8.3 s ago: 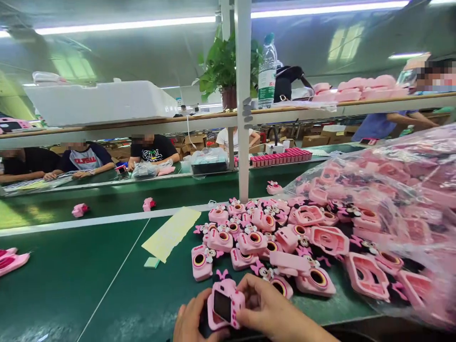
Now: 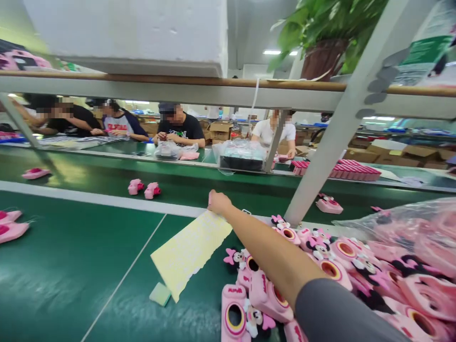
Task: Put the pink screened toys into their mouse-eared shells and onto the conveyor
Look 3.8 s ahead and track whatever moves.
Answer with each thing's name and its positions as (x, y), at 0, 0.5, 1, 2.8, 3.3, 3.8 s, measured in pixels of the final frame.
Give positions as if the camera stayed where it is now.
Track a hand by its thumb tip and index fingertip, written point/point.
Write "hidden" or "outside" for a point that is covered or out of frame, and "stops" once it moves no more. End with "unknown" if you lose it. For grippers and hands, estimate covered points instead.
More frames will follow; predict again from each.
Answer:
pink toy camera with screen: (212, 198) (244, 205) outside outside outside outside
right hand: (208, 206)/(211, 201) (249, 232)/(241, 197) unknown

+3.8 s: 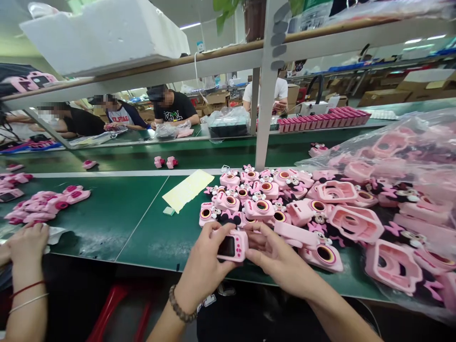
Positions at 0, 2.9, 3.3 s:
pink toy camera with screen: (231, 246) (273, 206) (272, 231)
pink mouse-eared shell: (238, 239) (264, 202) (266, 225)
left hand: (236, 257)/(232, 225) (226, 237)/(222, 224) (252, 245)/(256, 225)
right hand: (248, 245)/(245, 231) (278, 219)/(282, 189) (279, 250)/(281, 211)

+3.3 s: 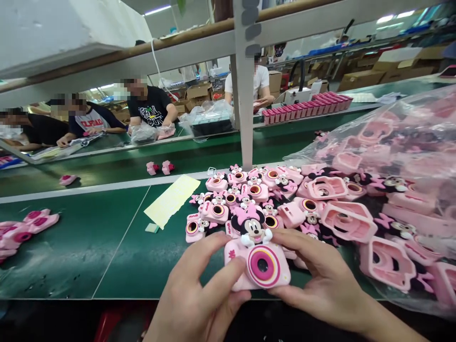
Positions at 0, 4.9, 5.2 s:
pink toy camera with screen: (168, 167) (197, 236) (201, 304)
left hand: (238, 288)/(241, 262) (213, 300)/(205, 271) (211, 304)/(205, 268)
right hand: (272, 283)/(270, 238) (200, 249)/(196, 214) (216, 327)/(210, 271)

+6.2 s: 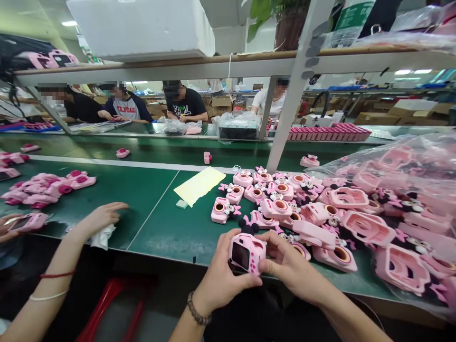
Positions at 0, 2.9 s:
pink toy camera with screen: (245, 256) (289, 158)
pink mouse-eared shell: (252, 247) (288, 156)
right hand: (258, 259)/(255, 241) (284, 157)/(296, 155)

